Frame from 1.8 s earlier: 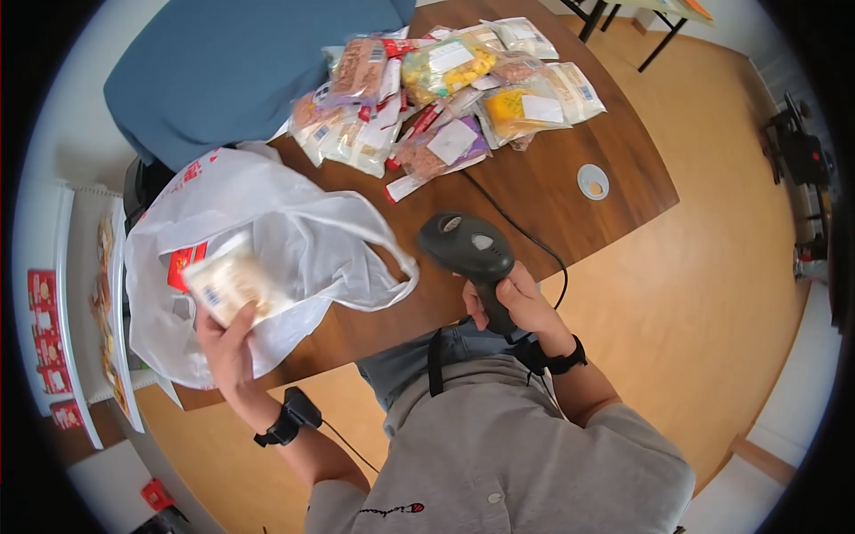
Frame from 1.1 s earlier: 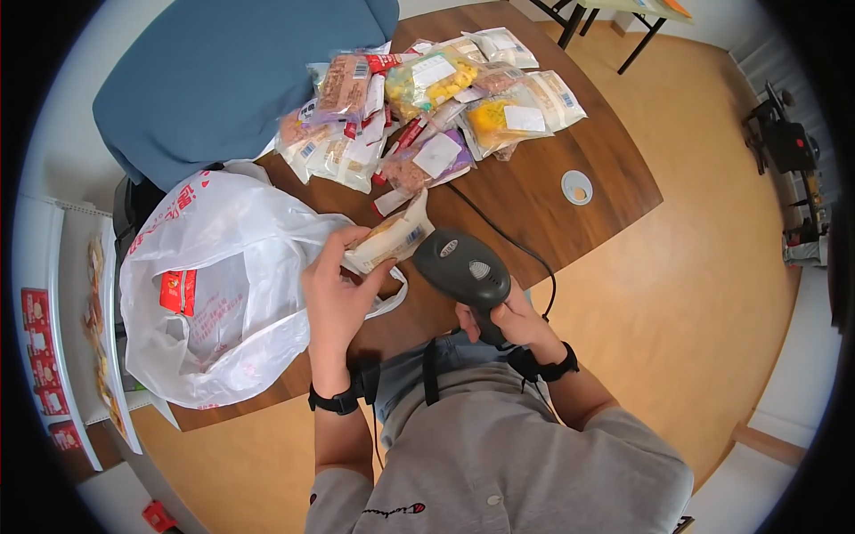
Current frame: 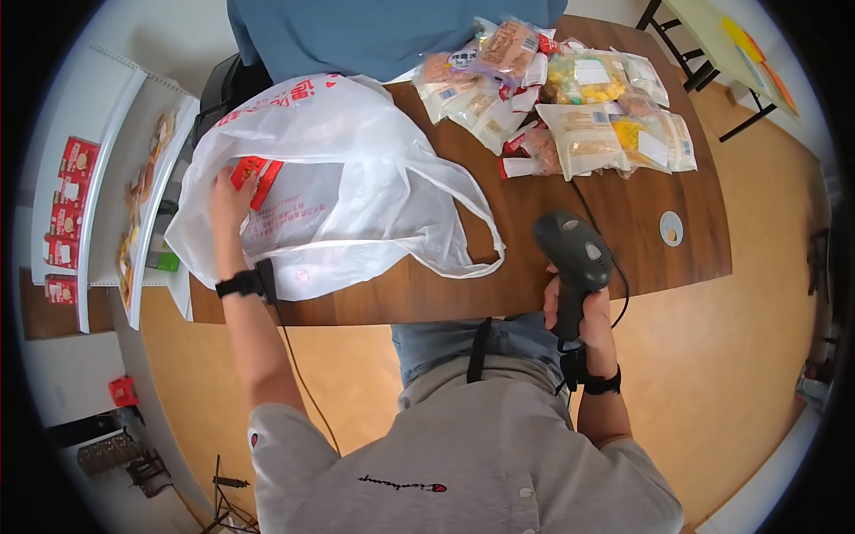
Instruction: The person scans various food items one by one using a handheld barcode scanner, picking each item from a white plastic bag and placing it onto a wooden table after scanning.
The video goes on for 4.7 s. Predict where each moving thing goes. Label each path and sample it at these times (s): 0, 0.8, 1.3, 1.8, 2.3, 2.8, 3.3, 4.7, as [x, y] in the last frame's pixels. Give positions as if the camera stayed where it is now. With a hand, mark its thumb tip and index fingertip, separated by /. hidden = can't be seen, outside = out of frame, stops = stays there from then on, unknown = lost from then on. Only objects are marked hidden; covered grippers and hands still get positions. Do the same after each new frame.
red snack packet: [255, 179] [262, 235] [501, 203] [505, 142] [578, 107] stops
red and white stick sachet: hidden [266, 171] [266, 171] [266, 171] [266, 171] [256, 164] [239, 196] [553, 66]
left hand: [249, 173]/[235, 171] [231, 195]/[236, 188] [496, 162]/[524, 159] [500, 103]/[517, 96] [412, 130]/[410, 127] [258, 168]/[247, 172] [229, 218]/[225, 222] [499, 65]/[480, 44]
right hand: [604, 297]/[551, 265] [598, 298]/[551, 289] [588, 310]/[552, 299] [581, 297]/[552, 296] [598, 297]/[552, 294] [600, 296]/[552, 283] [599, 298]/[551, 290] [586, 291]/[549, 293]

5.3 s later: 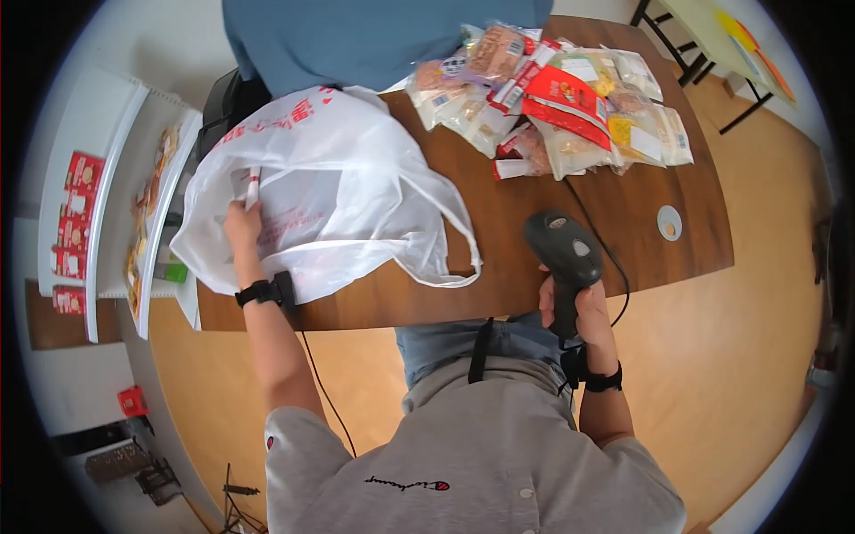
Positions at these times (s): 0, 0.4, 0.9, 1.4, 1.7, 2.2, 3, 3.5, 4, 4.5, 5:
red and white stick sachet: [252, 188] [250, 232] [498, 203] [492, 194] [549, 68] [557, 85] stops
beige pastry packet with white label: hidden hidden hidden hidden hidden hidden [320, 143] [281, 229] [508, 194] [498, 210] [558, 50]
left hand: [253, 202]/[241, 203] [216, 251]/[230, 249] [439, 223]/[431, 236] [432, 219]/[427, 233] [506, 97]/[495, 93] [311, 201]/[307, 205] [328, 154]/[316, 123] [293, 247]/[262, 220] [492, 221]/[480, 180] [487, 235]/[479, 192] [562, 69]/[526, 32]
right hand: [592, 293]/[547, 286] [591, 291]/[552, 287] [591, 292]/[556, 288] [589, 288]/[552, 293] [594, 289]/[548, 284] [594, 287]/[543, 263] [594, 289]/[544, 260] [596, 290]/[544, 262] [595, 294]/[548, 273] [591, 289]/[551, 295] [592, 291]/[552, 292]

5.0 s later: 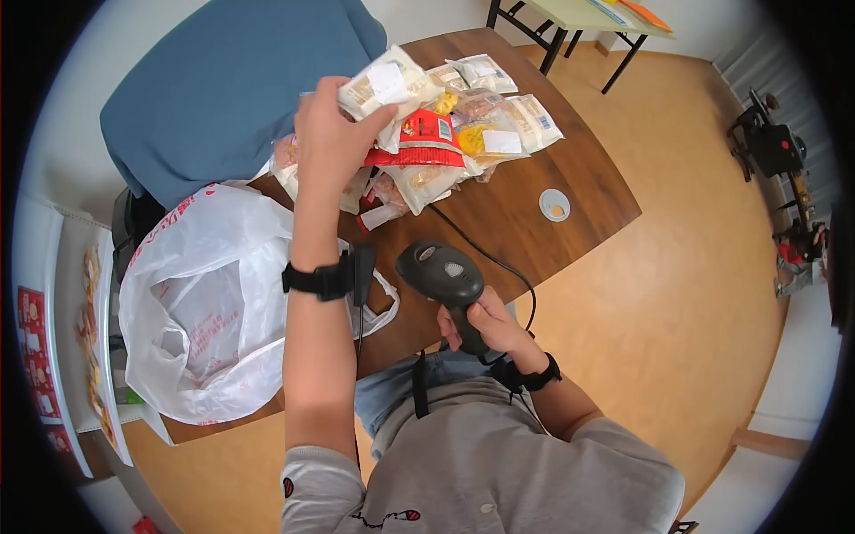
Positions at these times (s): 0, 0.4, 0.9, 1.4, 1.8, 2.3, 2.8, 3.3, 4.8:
white plastic bag: [220, 300] [220, 300] [220, 300] [220, 300] [220, 300] [220, 300] [220, 300] [220, 300] [240, 324]
clear packet of brown biscuits: hidden hidden hidden [189, 289] [281, 300] [376, 242] [364, 241] hidden [475, 105]
left hand: [385, 111]/[346, 88] [297, 230]/[281, 219] [181, 251]/[171, 248] [196, 292]/[176, 284] [284, 323]/[250, 306] [359, 277]/[351, 240] [355, 272]/[339, 236] [482, 106]/[455, 77] [203, 347]/[181, 318]
right hand: [476, 306]/[446, 318] [471, 305]/[443, 320] [476, 304]/[437, 304] [476, 303]/[438, 307] [474, 304]/[437, 310] [463, 314]/[442, 325] [468, 317]/[441, 318] [477, 312]/[433, 295] [477, 306]/[432, 287]

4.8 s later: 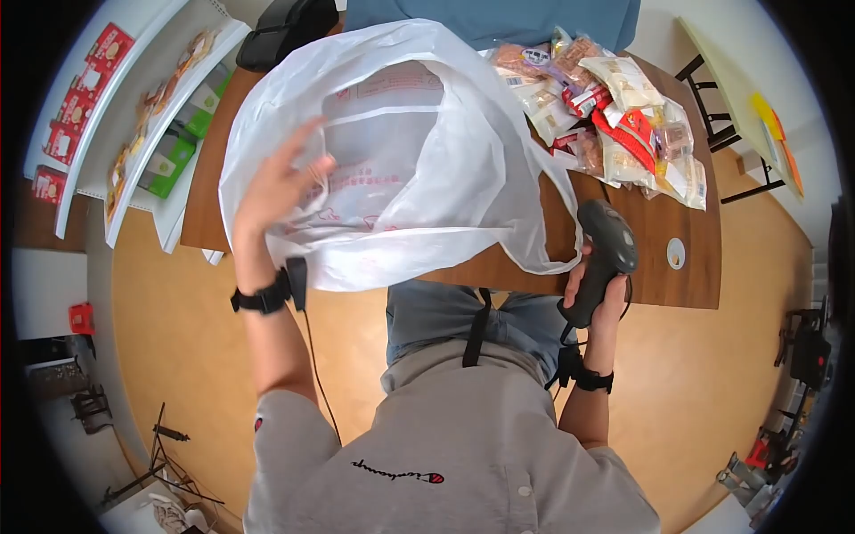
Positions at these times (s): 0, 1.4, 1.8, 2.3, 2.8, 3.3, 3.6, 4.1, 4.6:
black handheld barcode scanner: [605, 246] [607, 247] [607, 245] [606, 246] [611, 248] [608, 248] [607, 245] [585, 245] [592, 240]
white plastic bag: [381, 160] [345, 123] [409, 120] [344, 122] [351, 136] stops
beige pastry packet with white label: [621, 81] [621, 81] [621, 81] [621, 81] [634, 87] [606, 67] [521, 157] [544, 185] [344, 142]
left hand: [327, 154]/[316, 115] [404, 19]/[346, 6] [553, 104]/[533, 61] [388, 195]/[378, 144] [643, 99]/[627, 51] [609, 97]/[597, 35] [512, 181]/[516, 138] [518, 212]/[544, 178] [344, 155]/[317, 121]
right hand: [629, 281]/[584, 246] [614, 280]/[584, 279] [616, 280]/[579, 280] [619, 284]/[581, 281] [617, 282]/[588, 277] [615, 280]/[585, 278] [619, 280]/[579, 272] [599, 280]/[563, 281] [611, 278]/[569, 271]

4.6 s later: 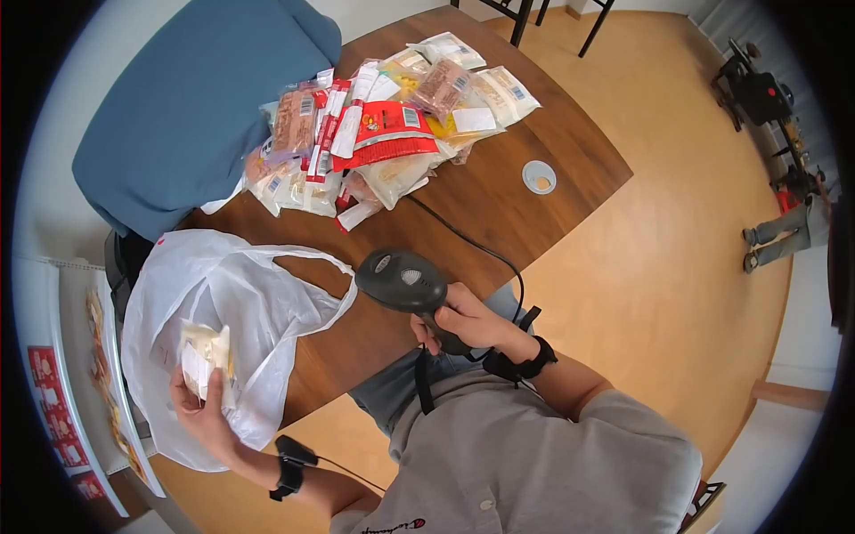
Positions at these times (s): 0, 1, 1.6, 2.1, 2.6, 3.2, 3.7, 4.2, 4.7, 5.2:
black handheld barcode scanner: [406, 286] [408, 287] [396, 303] [390, 305] [392, 296] [402, 291] stops
red and white stick sachet: [327, 129] [329, 127] [320, 241] [332, 252] [203, 336] [192, 346] stops
red and white stick sachet: [355, 109] [355, 109] [355, 109] [355, 109] [355, 109] [358, 102] [344, 132] [327, 306] [312, 302] [170, 360]
beige pastry packet with white label: [206, 360] [170, 339] stops
left hand: [212, 372]/[183, 360] [320, 161]/[300, 156] [300, 282]/[310, 282] [319, 285]/[330, 284] [181, 370]/[188, 367] [356, 129]/[336, 126] [329, 170]/[315, 158] [328, 322]/[317, 309] [317, 323]/[302, 314] [185, 367]/[175, 367]
right hand: [442, 311]/[415, 321] [445, 314]/[418, 326] [434, 332]/[414, 336] [423, 334]/[412, 337] [429, 321]/[410, 330] [432, 319]/[419, 325] [438, 319]/[414, 327] [429, 323]/[412, 329] [426, 324]/[412, 331] [422, 315]/[416, 326]

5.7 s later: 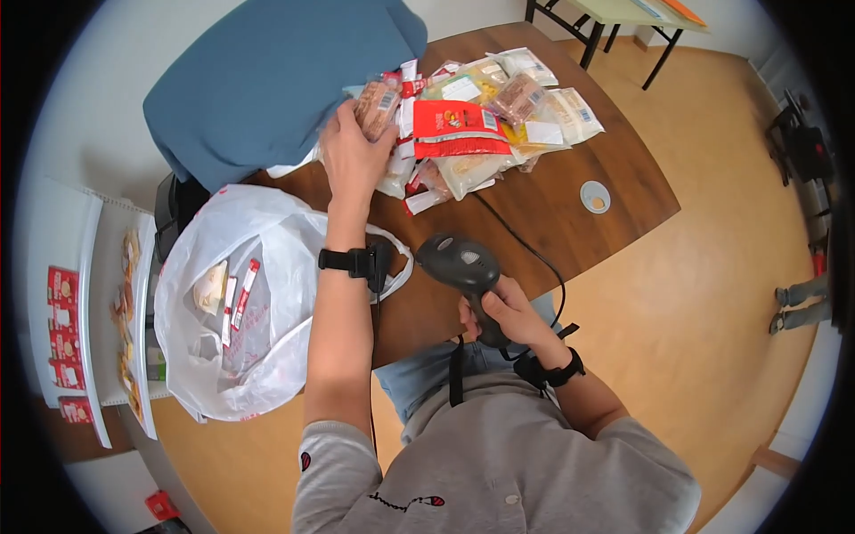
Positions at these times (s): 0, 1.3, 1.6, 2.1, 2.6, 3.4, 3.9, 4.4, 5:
black handheld barcode scanner: [464, 268] [447, 278] [449, 273] [457, 267] [463, 263] [446, 291] [448, 281] [457, 279] [457, 279]
red snack packet: [457, 129] [457, 129] [457, 129] [461, 127] [369, 153] [364, 251] [250, 306] stops
clear packet of brown biscuits: [518, 99] [518, 99] [518, 99] [518, 99] [518, 99] [518, 99] [518, 99] [518, 99] [490, 99]
clear packet of brown biscuits: [377, 107] [254, 301] [236, 296] stops
left hand: [386, 126]/[356, 101] [276, 315]/[237, 297] [229, 298]/[203, 296] [435, 141]/[417, 122] [336, 150]/[341, 139] [347, 229]/[350, 231] [197, 317]/[185, 318] [473, 119]/[456, 104] [469, 115]/[451, 83]
right hand: [485, 296]/[463, 294] [469, 303]/[457, 316] [478, 302]/[450, 291] [463, 305]/[460, 297] [467, 300]/[464, 294] [459, 327]/[457, 324] [466, 315]/[460, 316] [472, 314]/[463, 313] [474, 313]/[461, 311]

